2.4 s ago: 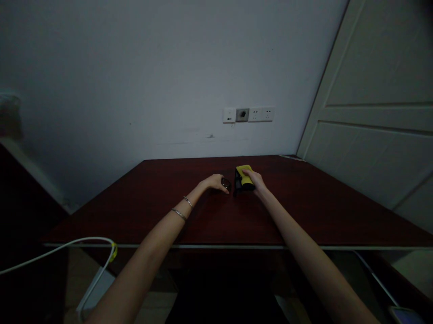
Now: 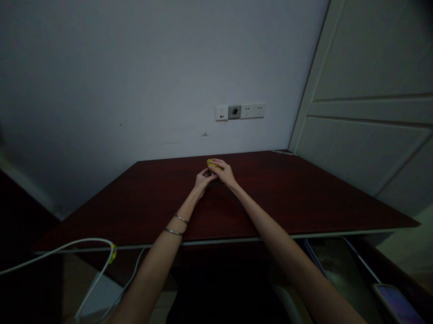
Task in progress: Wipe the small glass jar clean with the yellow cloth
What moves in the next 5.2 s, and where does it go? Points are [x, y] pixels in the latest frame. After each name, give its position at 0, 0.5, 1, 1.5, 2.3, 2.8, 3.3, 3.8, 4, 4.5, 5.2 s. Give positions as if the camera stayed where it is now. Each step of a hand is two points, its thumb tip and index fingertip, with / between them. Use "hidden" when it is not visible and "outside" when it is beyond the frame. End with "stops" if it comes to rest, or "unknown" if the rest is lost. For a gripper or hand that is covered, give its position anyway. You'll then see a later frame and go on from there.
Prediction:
yellow cloth with dark backing: [214, 167] [219, 170] [220, 171] [220, 171] [221, 171] [221, 170] [223, 171] [222, 171] [224, 174] [219, 166] [221, 167]
left hand: [217, 176]/[213, 168] [219, 178]/[214, 168] [220, 180]/[215, 167] [219, 179]/[215, 167] [221, 178]/[216, 169] [223, 180]/[216, 169] [219, 175]/[215, 166] [219, 177]/[214, 167] [220, 178]/[216, 168] [211, 168]/[214, 172] [220, 180]/[215, 166]
right hand: [210, 168]/[209, 163] [215, 164]/[213, 161] [216, 164]/[215, 162] [217, 164]/[215, 162] [216, 165]/[215, 162] [218, 165]/[216, 161] [221, 162]/[219, 158] [219, 165]/[217, 160] [221, 162]/[218, 159] [212, 180]/[217, 156] [216, 172]/[217, 159]

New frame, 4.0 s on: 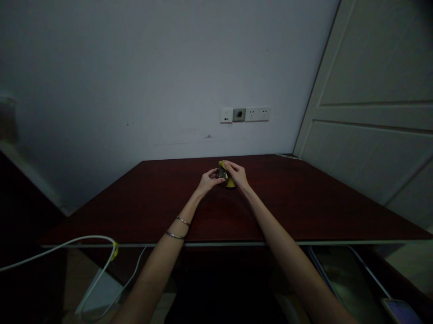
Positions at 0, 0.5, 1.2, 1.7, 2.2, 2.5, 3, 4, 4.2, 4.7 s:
yellow cloth with dark backing: [228, 176] [223, 167] [226, 169] [226, 175] [221, 170] [226, 175] [228, 175] [229, 175] [224, 173] [225, 173]
left hand: [224, 179]/[220, 169] [215, 169]/[218, 174] [224, 182]/[219, 168] [225, 184]/[218, 167] [226, 182]/[217, 167] [226, 185]/[219, 169] [227, 187]/[221, 168] [226, 182]/[218, 167] stops
right hand: [226, 163]/[223, 161] [216, 182]/[221, 158] [220, 174]/[221, 160] [224, 166]/[222, 164] [220, 171]/[218, 165] [222, 169]/[220, 165] [221, 168]/[220, 165] [226, 165]/[223, 161] [223, 170]/[221, 164] [221, 171]/[219, 166]

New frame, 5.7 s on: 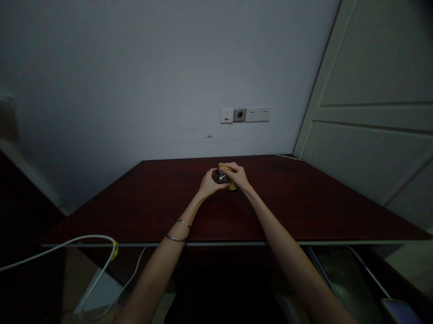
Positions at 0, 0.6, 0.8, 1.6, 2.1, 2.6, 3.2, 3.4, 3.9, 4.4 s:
left hand: [227, 186]/[220, 171] [227, 182]/[219, 170] [219, 174]/[218, 172] [227, 184]/[221, 171] [227, 186]/[218, 167] [226, 186]/[216, 165] [226, 188]/[218, 166] [227, 190]/[220, 168] [227, 185]/[219, 167] [225, 182]/[222, 170]

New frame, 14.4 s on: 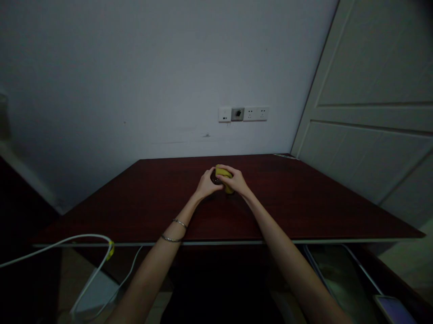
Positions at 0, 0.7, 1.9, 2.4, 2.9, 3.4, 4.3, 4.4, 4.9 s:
left hand: [223, 186]/[217, 167] [225, 182]/[220, 167] [226, 186]/[222, 169] [220, 174]/[219, 171] [219, 176]/[220, 172] [223, 181]/[220, 170] [225, 183]/[219, 166] [225, 183]/[219, 166] [226, 186]/[220, 168]
right hand: [219, 176]/[218, 167] [225, 168]/[224, 163] [225, 168]/[224, 163] [221, 178]/[222, 159] [220, 176]/[224, 162] [219, 174]/[222, 166] [226, 166]/[223, 161] stops

